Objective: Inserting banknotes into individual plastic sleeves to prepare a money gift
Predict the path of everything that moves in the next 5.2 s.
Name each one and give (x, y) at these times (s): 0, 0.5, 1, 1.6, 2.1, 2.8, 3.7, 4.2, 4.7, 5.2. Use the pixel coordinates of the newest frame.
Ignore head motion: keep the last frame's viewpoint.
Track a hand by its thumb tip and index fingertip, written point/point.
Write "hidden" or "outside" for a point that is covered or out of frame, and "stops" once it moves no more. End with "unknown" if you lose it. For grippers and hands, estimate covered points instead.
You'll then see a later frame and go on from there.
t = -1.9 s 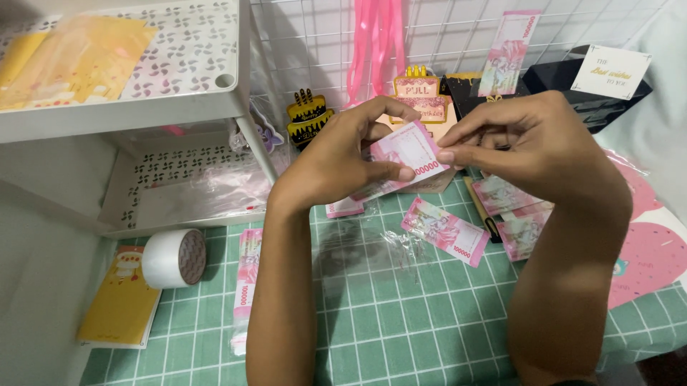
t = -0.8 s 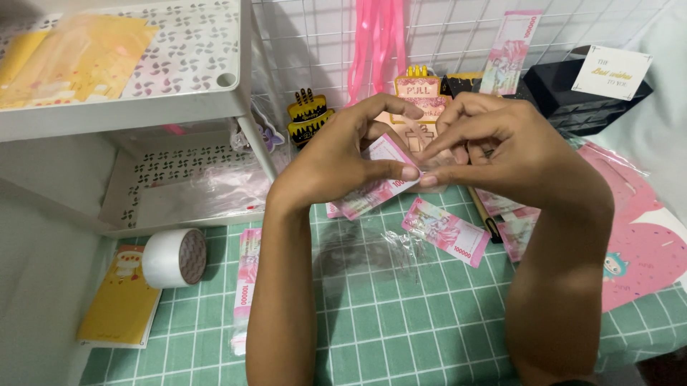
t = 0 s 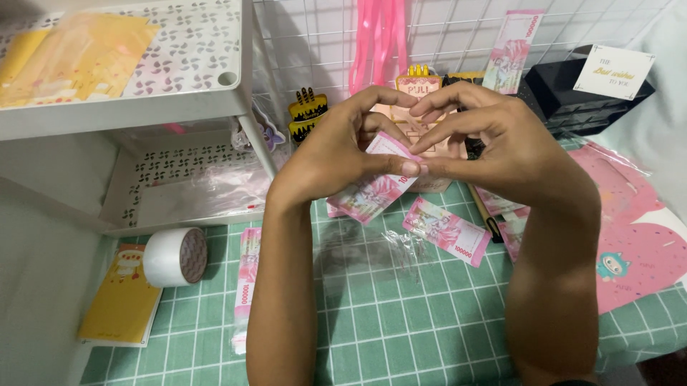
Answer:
pink banknote in clear sleeve: (376, 182) (406, 179) (408, 177) (404, 170) (408, 196) (579, 246) (538, 246) stops
pink 100000 banknote: (445, 231) (445, 231) (445, 231) (445, 231) (445, 231) (445, 231) (445, 231) (446, 237) (454, 232) (470, 156)
clear plastic sleeve: hidden hidden hidden hidden hidden hidden hidden hidden (368, 242) (351, 226)
left hand: (417, 174)/(415, 114) (406, 122)/(412, 143) (408, 116)/(418, 126) (404, 110)/(416, 119) (405, 167)/(401, 135) (382, 205)/(388, 219) (385, 200)/(385, 198) (379, 199)/(379, 211) (385, 220)/(387, 215) (381, 201)/(338, 199)
right hand: (415, 176)/(411, 151) (427, 159)/(410, 151) (417, 167)/(404, 144) (412, 162)/(407, 146) (415, 165)/(419, 70) (571, 226)/(601, 190) (446, 249)/(452, 211) (454, 229)/(450, 223) (470, 212)/(465, 209) (483, 147)/(487, 121)

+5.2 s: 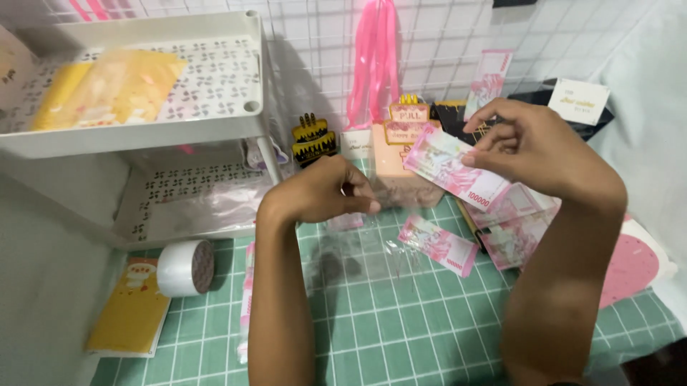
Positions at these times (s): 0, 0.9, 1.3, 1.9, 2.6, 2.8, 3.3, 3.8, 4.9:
pink 100000 banknote: (455, 168) (457, 169) (447, 184) (450, 192) (445, 201) (439, 202) (432, 174) (427, 169) (410, 164)
clear plastic sleeve: (354, 231) (363, 218) (360, 221) (366, 224) (373, 225) (375, 225) (393, 191) (410, 178) (409, 166)
left hand: (380, 209)/(343, 207) (384, 190)/(369, 203) (387, 194)/(376, 202) (391, 197)/(386, 204) (399, 200)/(391, 208) (399, 210)/(375, 213) (400, 185)/(380, 191) (403, 177)/(382, 184) (412, 155)/(402, 165)
right hand: (466, 162)/(468, 140) (461, 163)/(457, 152) (443, 176)/(434, 162) (442, 182)/(433, 174) (434, 191)/(423, 173) (426, 193)/(422, 172) (445, 171)/(447, 150) (456, 160)/(464, 152) (444, 162)/(446, 146)

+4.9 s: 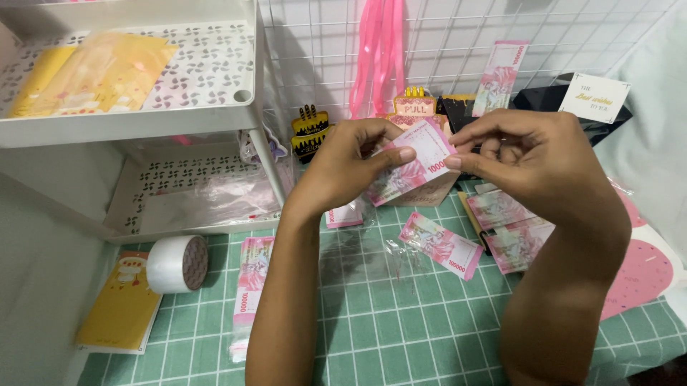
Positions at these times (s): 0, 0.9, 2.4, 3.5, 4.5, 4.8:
pink 100000 banknote: (411, 164) (407, 162) (406, 177) (411, 178) (409, 185) (407, 191)
clear plastic sleeve: (411, 164) (407, 162) (407, 177) (411, 178) (409, 182) (407, 187)
left hand: (414, 153)/(404, 163) (414, 175)/(420, 149) (422, 167)/(427, 142) (430, 156)/(432, 137) (430, 117)/(439, 124) (430, 119)/(440, 125)
right hand: (449, 161)/(452, 143) (447, 147)/(443, 137) (429, 176)/(432, 145) (434, 166)/(429, 142) (429, 161)/(426, 146) (428, 170)/(422, 152)

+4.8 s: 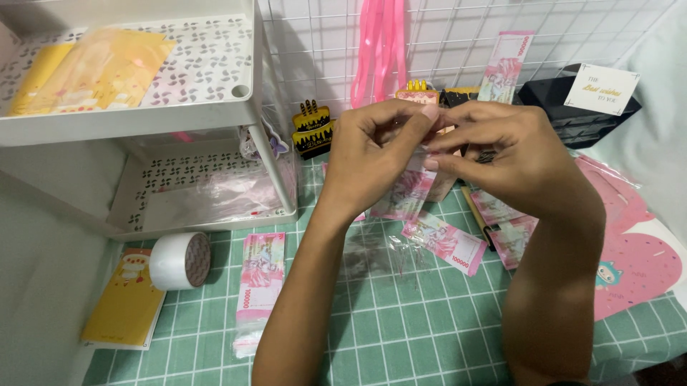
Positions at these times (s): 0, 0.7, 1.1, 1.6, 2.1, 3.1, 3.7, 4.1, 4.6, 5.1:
pink 100000 banknote: (406, 187) (403, 177) (440, 199) (587, 259) (590, 260) (537, 263) stops
clear plastic sleeve: (406, 182) (402, 178) (439, 199) (593, 262) (596, 262) (548, 274) stops
pink 100000 banknote: (444, 242) (444, 242) (444, 242) (444, 242) (444, 242) (444, 239) (458, 250) (435, 346) (432, 334) (482, 288)
clear plastic sleeve: hidden hidden hidden hidden hidden (369, 251) (359, 250) (359, 248) (359, 253) (352, 253)
left hand: (433, 112)/(443, 118) (405, 167)/(411, 126) (412, 191)/(400, 169) (383, 235)/(417, 213) (389, 217)/(390, 211) (380, 238)/(379, 228) (380, 224)/(368, 230) (394, 233)/(388, 234) (390, 226)/(402, 230) (395, 213)/(394, 223)
right hand: (430, 165)/(425, 146) (425, 154)/(465, 71) (435, 166)/(441, 73) (550, 232)/(580, 184) (561, 233)/(578, 209) (458, 238)/(460, 228) (468, 244)/(437, 208) (447, 340)/(392, 263) (444, 329)/(396, 260) (487, 269)/(473, 269)

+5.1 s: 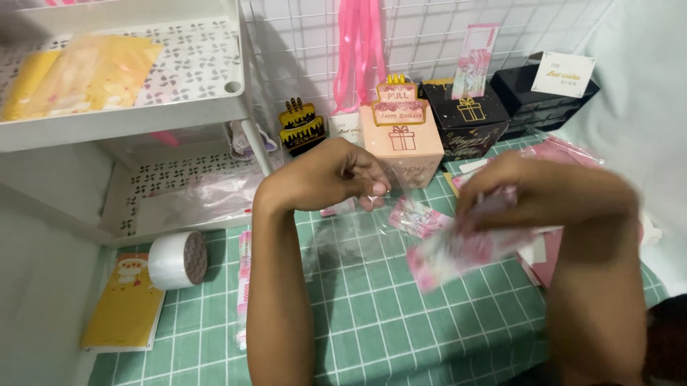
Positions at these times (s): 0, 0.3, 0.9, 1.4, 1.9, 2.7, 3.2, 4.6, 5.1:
pink 100000 banknote: (467, 247) (452, 150) (436, 165) (437, 169) (436, 165) (424, 165) (420, 147) (409, 142) (404, 142)
clear plastic sleeve: (349, 231) (348, 216) (354, 213) (357, 215) (359, 214) (383, 190) (402, 162) (406, 146) (402, 146)
left hand: (385, 191)/(385, 201) (380, 175)/(381, 186) (381, 176)/(386, 186) (386, 181)/(382, 192) (385, 180)/(387, 190) (399, 172)/(395, 177) (404, 150)/(398, 149) (410, 138)/(415, 122) (410, 156)/(412, 124)
right hand: (471, 232)/(458, 235) (458, 142)/(459, 144) (444, 162)/(432, 150) (442, 167)/(430, 157) (440, 161)/(430, 152) (428, 164)/(421, 131) (445, 151)/(441, 117) (431, 137)/(442, 131) (430, 137)/(432, 124)

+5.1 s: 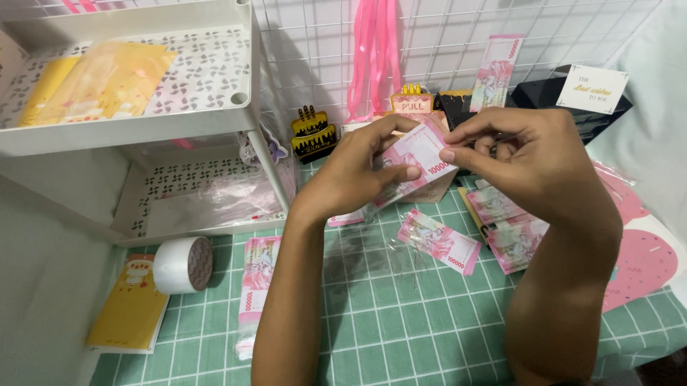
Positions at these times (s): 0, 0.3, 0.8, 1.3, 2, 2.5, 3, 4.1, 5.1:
pink 100000 banknote: (412, 164) (410, 165) (411, 165) (411, 178) (412, 179) (408, 177) (411, 180) (511, 200) (561, 237)
clear plastic sleeve: (412, 164) (410, 165) (411, 165) (411, 178) (412, 177) (409, 175) (413, 175) (516, 197) (566, 237)
left hand: (420, 174)/(424, 142) (422, 170)/(423, 139) (423, 170)/(425, 136) (437, 166)/(438, 118) (434, 124)/(446, 129) (434, 123)/(444, 125) (427, 159)/(431, 128) (369, 211)/(384, 228) (390, 206)/(390, 202)
right hand: (442, 156)/(445, 143) (439, 163)/(440, 141) (445, 163)/(441, 137) (444, 169)/(437, 138) (435, 170)/(430, 151) (429, 169)/(426, 153) (434, 158)/(446, 142) (553, 187)/(595, 139) (456, 245)/(460, 226)

